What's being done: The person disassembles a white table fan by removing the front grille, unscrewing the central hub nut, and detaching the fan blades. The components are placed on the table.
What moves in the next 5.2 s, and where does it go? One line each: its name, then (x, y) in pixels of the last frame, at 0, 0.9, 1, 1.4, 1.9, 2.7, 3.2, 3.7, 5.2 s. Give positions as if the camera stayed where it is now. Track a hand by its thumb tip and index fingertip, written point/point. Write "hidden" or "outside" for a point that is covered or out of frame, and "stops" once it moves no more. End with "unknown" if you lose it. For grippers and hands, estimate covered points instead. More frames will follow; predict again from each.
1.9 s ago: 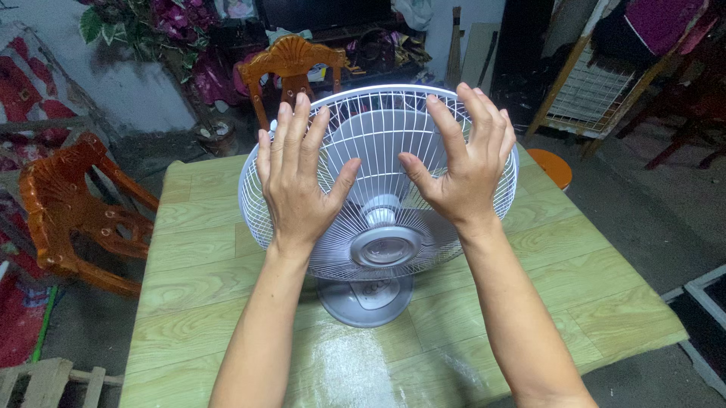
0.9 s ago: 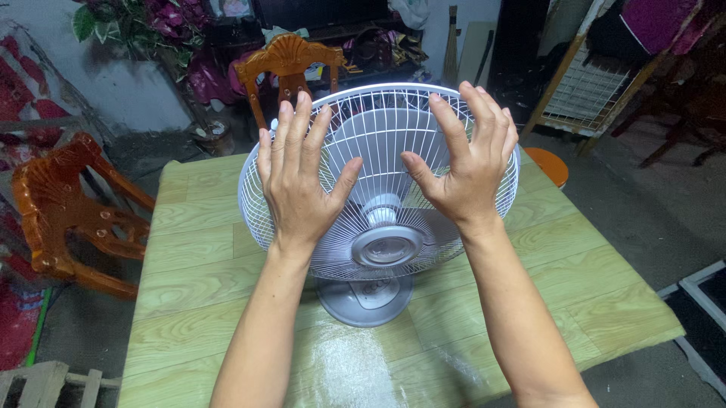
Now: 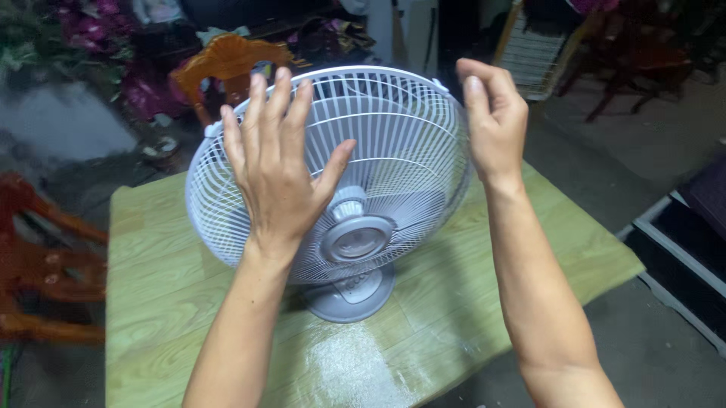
left hand: (352, 145)/(304, 86) (422, 212)/(424, 180) (430, 217)/(437, 188) (430, 227)/(452, 201) (436, 224)/(455, 202) (425, 224)/(454, 203) (416, 224)/(454, 203) (430, 222)/(453, 199) (287, 215)/(218, 218)
right hand: (471, 78)/(462, 64) (464, 185)/(451, 183) (460, 192)/(449, 192) (462, 189)/(449, 190) (454, 195)/(440, 197) (455, 190)/(441, 194) (455, 192)/(443, 195) (454, 198)/(444, 195) (429, 180)/(426, 148)

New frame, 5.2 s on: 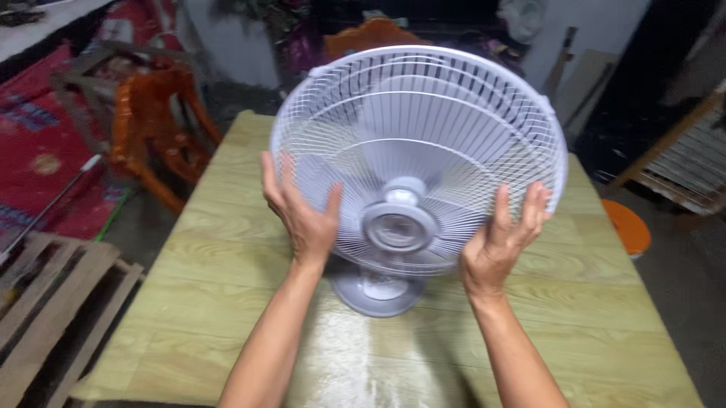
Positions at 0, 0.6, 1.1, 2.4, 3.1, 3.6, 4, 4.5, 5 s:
left hand: (341, 189)/(284, 161) (295, 181)/(293, 174) (288, 194)/(304, 202) (306, 211)/(310, 216) (305, 212)/(308, 215) (289, 220)/(294, 208) (308, 224)/(307, 217) (300, 219)/(302, 212) (300, 216)/(305, 209)
right hand: (491, 223)/(501, 188) (363, 210)/(365, 175) (298, 215)/(296, 191) (280, 193)/(279, 162) (273, 186)/(275, 166) (276, 189)/(279, 168) (269, 190)/(267, 170) (439, 88)/(436, 59) (464, 81)/(469, 72)

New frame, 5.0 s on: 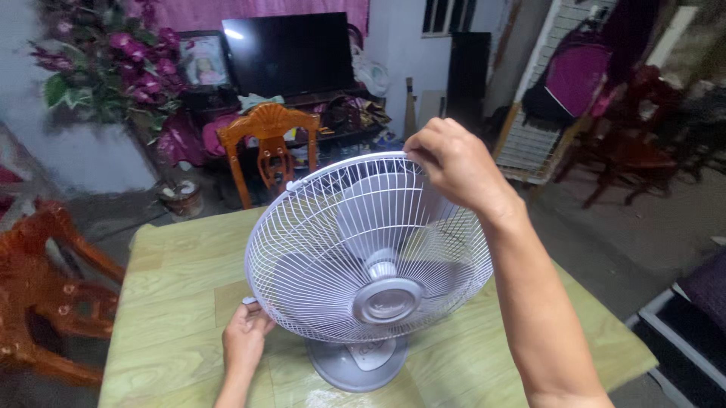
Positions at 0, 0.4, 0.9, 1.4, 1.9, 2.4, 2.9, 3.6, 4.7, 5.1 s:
left hand: (264, 313)/(265, 303) (219, 290)/(202, 267) (398, 166)/(392, 148) (392, 161)/(386, 154) (391, 159)/(390, 151) (392, 159)/(389, 150) (393, 160)/(390, 151) (395, 162)/(392, 151) (407, 160)/(407, 130) (314, 167)/(318, 157)
right hand: (411, 157)/(411, 149) (408, 153)/(411, 149) (410, 156)/(412, 149) (442, 145)/(436, 135) (476, 182)/(468, 162) (470, 178)/(466, 170) (486, 182)/(475, 168) (487, 176)/(491, 167) (418, 163)/(415, 148) (436, 158)/(427, 146)

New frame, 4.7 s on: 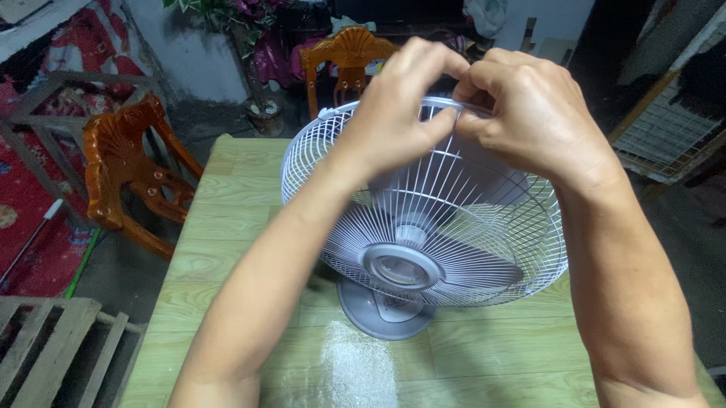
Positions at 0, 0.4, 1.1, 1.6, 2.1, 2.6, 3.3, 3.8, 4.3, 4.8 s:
left hand: (451, 111)/(460, 73) (347, 99)/(356, 90) (340, 130)/(339, 120) (343, 134)/(340, 124) (338, 146)/(337, 140) (340, 141)/(333, 128) (333, 147)/(332, 144) (327, 145)/(329, 131) stops
right hand: (467, 118)/(468, 98) (491, 116)/(485, 99) (491, 113)/(486, 97) (488, 113)/(483, 97) (484, 117)/(484, 100) (483, 115)/(482, 101) (485, 119)/(483, 102) (480, 112)/(476, 87) (317, 133)/(349, 117) (329, 134)/(352, 125)

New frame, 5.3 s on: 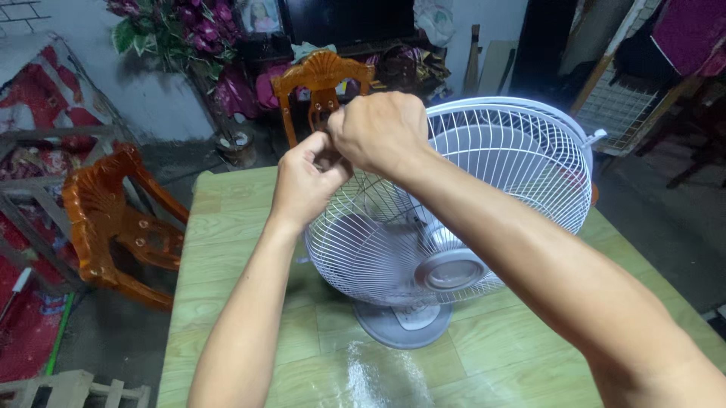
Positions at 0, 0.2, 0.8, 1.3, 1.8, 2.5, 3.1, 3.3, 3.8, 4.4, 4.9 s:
left hand: (348, 161)/(345, 149) (349, 161)/(346, 152) (348, 159)/(344, 151) (346, 161)/(341, 151) (345, 162)/(342, 150) (342, 160)/(336, 152) (352, 165)/(352, 152) (358, 161)/(341, 139) (354, 153)/(336, 124) (348, 149)/(346, 130) (350, 160)/(346, 132)
right hand: (336, 112)/(365, 135) (314, 118)/(364, 126) (294, 122)/(346, 134) (284, 119)/(354, 139) (321, 143)/(357, 102) (342, 139)/(367, 122) (346, 146)/(386, 113) (346, 147)/(381, 111) (354, 141)/(413, 112) (357, 133)/(389, 137) (386, 142)/(398, 132)

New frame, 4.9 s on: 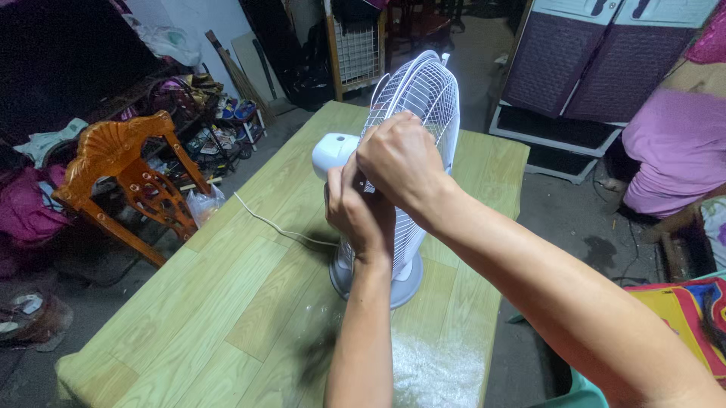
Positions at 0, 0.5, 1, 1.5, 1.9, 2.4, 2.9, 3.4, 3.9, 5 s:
white wire front fan grille: (415, 176) (415, 176) (418, 177) (411, 184) (412, 179) (431, 211) (447, 234) (471, 223) (479, 184) (443, 177)
left hand: (379, 167)/(363, 148) (372, 166)/(356, 164) (364, 172)/(357, 155) (369, 160)/(362, 143) (374, 157)/(370, 136) (399, 183)/(383, 175) (444, 234)/(422, 217) (484, 238)/(474, 234) (529, 176)/(513, 170) (494, 185)/(493, 180)
right hand: (389, 137)/(396, 123) (362, 156)/(371, 153) (453, 61)/(460, 65) (469, 61)/(461, 77) (483, 44)/(484, 75) (487, 86)/(489, 110) (502, 109)/(505, 127) (544, 105)/(532, 99) (504, 123)/(508, 122) (496, 140)/(488, 129)

